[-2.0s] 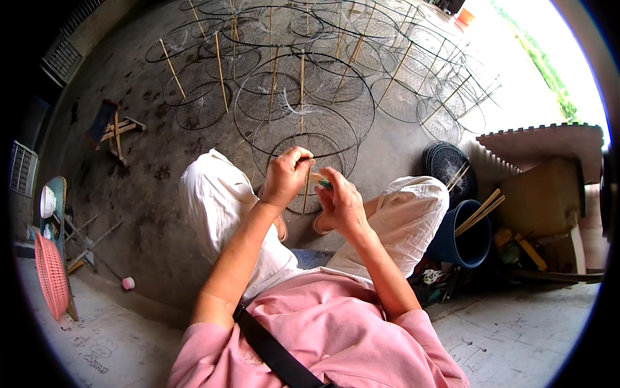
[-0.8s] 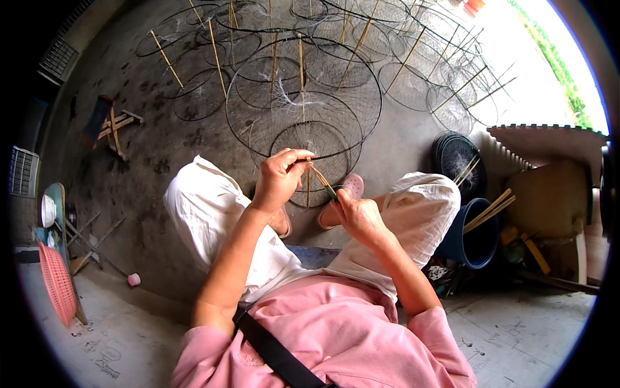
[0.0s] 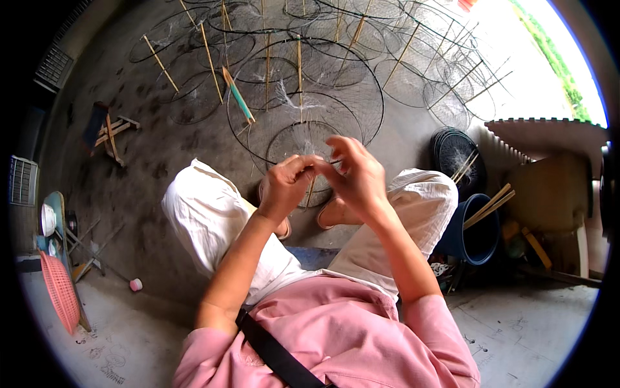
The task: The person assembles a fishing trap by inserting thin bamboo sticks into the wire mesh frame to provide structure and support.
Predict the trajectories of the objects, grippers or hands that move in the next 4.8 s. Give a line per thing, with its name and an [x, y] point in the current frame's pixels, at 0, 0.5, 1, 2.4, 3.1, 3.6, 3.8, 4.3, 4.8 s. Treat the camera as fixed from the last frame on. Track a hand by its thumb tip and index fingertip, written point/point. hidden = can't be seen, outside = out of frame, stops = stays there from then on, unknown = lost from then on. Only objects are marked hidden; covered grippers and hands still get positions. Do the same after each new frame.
wire hoop mesh fishing trap: [304, 112] [275, 109] [264, 107] [304, 130] [308, 132] [289, 125] [302, 129] [302, 118] [298, 116]
netting needle with green twine: [238, 95] [250, 113] [274, 96] [340, 222] [283, 239] [321, 314] [360, 283] [313, 196] [318, 147]
thin bamboo stick: [311, 189] hidden hidden [305, 207] [296, 206] [290, 205] [304, 204] [305, 194] [304, 188]
left hand: [305, 168]/[309, 160] [297, 176]/[299, 166] [302, 180]/[302, 171] [302, 183]/[302, 165] [306, 183]/[309, 176] [284, 151]/[284, 150] [297, 167]/[297, 164] [292, 167]/[297, 164] [292, 175]/[298, 160]
right hand: [312, 162]/[322, 145] [240, 126]/[245, 139] [269, 86]/[265, 97] [331, 219]/[324, 228] [293, 233]/[291, 218] [316, 328]/[327, 328] [344, 296]/[342, 305] [300, 214]/[310, 219] [306, 152]/[310, 152]

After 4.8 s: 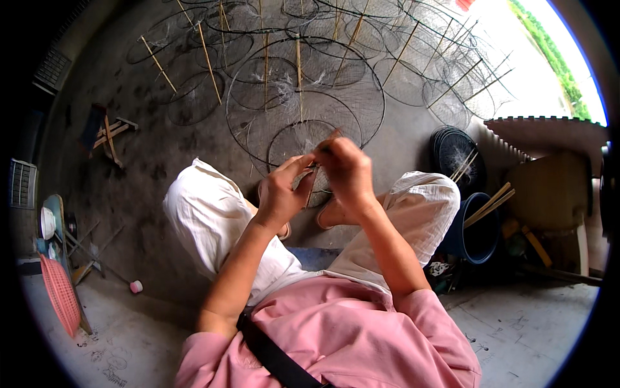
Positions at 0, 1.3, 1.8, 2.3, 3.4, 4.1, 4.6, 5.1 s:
netting needle with green twine: [327, 144] [344, 208] [323, 147] [321, 187] [401, 232] [320, 145] [353, 191] [351, 190]
left hand: [300, 173]/[306, 158] [298, 161]/[300, 157] [298, 173]/[303, 157] [297, 174]/[312, 159] [300, 158]/[302, 156] [304, 177]/[305, 160] [311, 187]/[312, 164] [305, 186]/[318, 166]
right hand: [316, 149]/[319, 149] [328, 225]/[335, 227] [312, 177]/[321, 167] [315, 196]/[327, 197] [358, 247]/[355, 249] [321, 181]/[328, 173] [341, 190]/[348, 192] [331, 201]/[332, 188]

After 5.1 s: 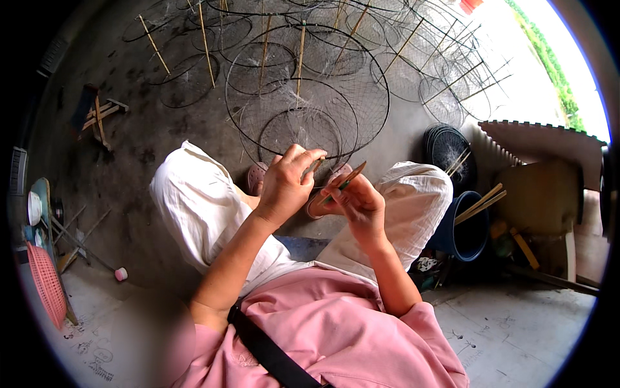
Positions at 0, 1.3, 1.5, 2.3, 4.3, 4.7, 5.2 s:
netting needle with green twine: [348, 179] [322, 261] [405, 213] [326, 167] [343, 173] [367, 176] [253, 226]
thin bamboo stick: [312, 171] [304, 177] [301, 178] [306, 179] [304, 175] [308, 176] [301, 182]
left hand: [300, 173]/[314, 153] [302, 138]/[301, 136] [289, 154]/[292, 148] [303, 153]/[302, 143] [300, 155]/[306, 149] [305, 160]/[308, 149] [311, 146]/[308, 142]
right hand: [326, 190]/[328, 175] [313, 271]/[317, 269] [389, 216]/[390, 206] [323, 182]/[332, 179] [337, 188]/[347, 182] [345, 176]/[344, 174] [245, 219]/[260, 219]

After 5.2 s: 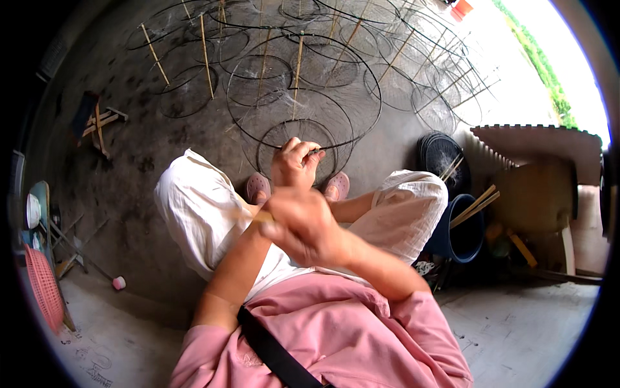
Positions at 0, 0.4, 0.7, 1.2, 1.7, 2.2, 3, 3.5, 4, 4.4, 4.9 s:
wire hoop mesh fishing trap: [304, 104] [299, 105] [296, 117] [295, 120] [295, 120] [295, 120] [295, 120] [295, 120] [291, 111] [340, 122] [332, 141]
netting needle with green twine: [262, 217] [280, 274] [290, 272] [336, 238] [225, 198] [246, 244] [259, 209] [298, 253] [287, 158] [368, 139] [427, 128]
thin bamboo stick: [300, 187] [296, 191] [297, 188] [298, 181] [298, 181] [298, 181] [298, 181] [298, 181] [291, 182] [339, 135] [318, 121]
left hand: [309, 153]/[306, 148] [298, 144]/[295, 142] [292, 161]/[289, 158] [323, 252]/[332, 225] [243, 215]/[257, 209] [251, 255]/[270, 248] [247, 205]/[270, 195] [255, 235]/[259, 211] [293, 252]/[293, 234] [260, 214]/[249, 199] [223, 137]/[215, 125]
right hand: [255, 210]/[267, 213] [278, 273]/[295, 271] [286, 288]/[305, 278] [340, 238]/[344, 225] [400, 240]/[411, 235] [300, 252]/[288, 227] [384, 232]/[403, 217] [309, 258]/[302, 249] [301, 152]/[295, 136] [410, 105]/[408, 104] [421, 130]/[416, 133]

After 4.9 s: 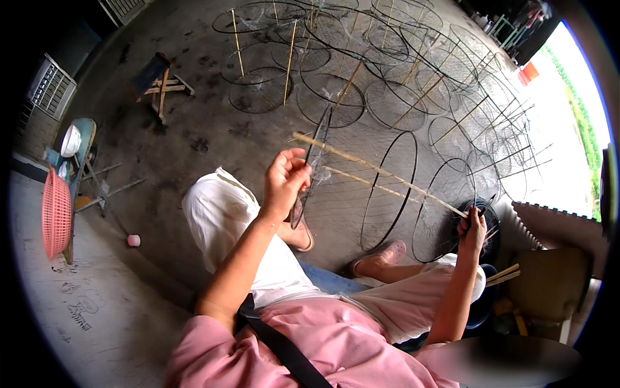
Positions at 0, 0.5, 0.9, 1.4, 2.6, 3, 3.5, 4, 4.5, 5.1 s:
wire hoop mesh fishing trap: [387, 192] [382, 188] [377, 189] [353, 165] [360, 211] [363, 210] [367, 209] [373, 203] [370, 202] [357, 200]
netting needle with green twine: [476, 206] [476, 202] [473, 202] [454, 208] [440, 245] [442, 248] [447, 250] [429, 261] [428, 254] [448, 300]
thin bamboo stick: [383, 173] [380, 170] [377, 173] [374, 226] [359, 268] [362, 269] [357, 268] hidden hidden hidden
left hand: [298, 166]/[293, 151] [275, 141]/[288, 138] [270, 137]/[290, 140] [354, 203]/[355, 197] [351, 271]/[363, 258] [356, 276]/[364, 266] [365, 277]/[368, 272] [370, 262]/[374, 260] [365, 262]/[369, 258] [352, 267]/[357, 263]
right hand: [469, 206]/[465, 208] [461, 202]/[457, 204] [458, 202]/[454, 204] [446, 212]/[440, 212] [425, 244]/[419, 238] [431, 245]/[423, 240] [434, 247]/[429, 244] [414, 260]/[404, 262] [414, 254]/[403, 256] [435, 302]/[431, 300]

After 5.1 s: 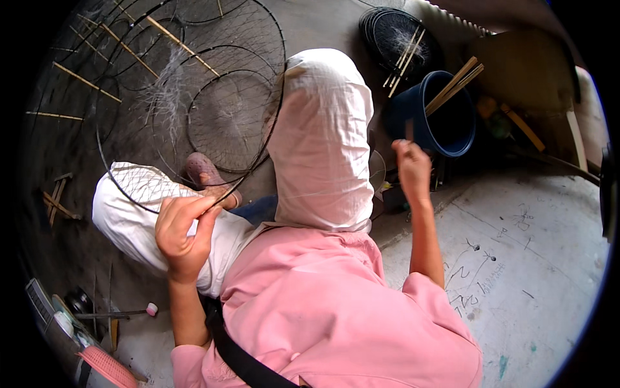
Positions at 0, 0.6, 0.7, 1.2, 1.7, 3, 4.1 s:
wire hoop mesh fishing trap: [199, 107] [170, 132] [163, 142] [167, 146] [167, 147] [172, 145] [172, 128]
netting needle with green twine: [410, 134] hidden hidden hidden [229, 228] [232, 230] hidden
knife with broad dark blade: hidden hidden hidden [305, 212] [204, 249] [207, 249] hidden
thin bamboo stick: hidden [205, 204] [200, 212] [206, 215] [200, 214] [209, 214] [228, 221]
left hand: [210, 208]/[203, 204] [211, 230]/[200, 231] [211, 234]/[200, 235] [228, 238]/[223, 230] [234, 244]/[226, 232] [239, 248]/[235, 235] [213, 233]/[205, 219]
right hand: [393, 145]/[386, 144] [331, 166]/[335, 165] [335, 166]/[338, 165] [288, 220]/[284, 190] [223, 240]/[227, 224] [232, 240]/[235, 225] [361, 176]/[357, 179]

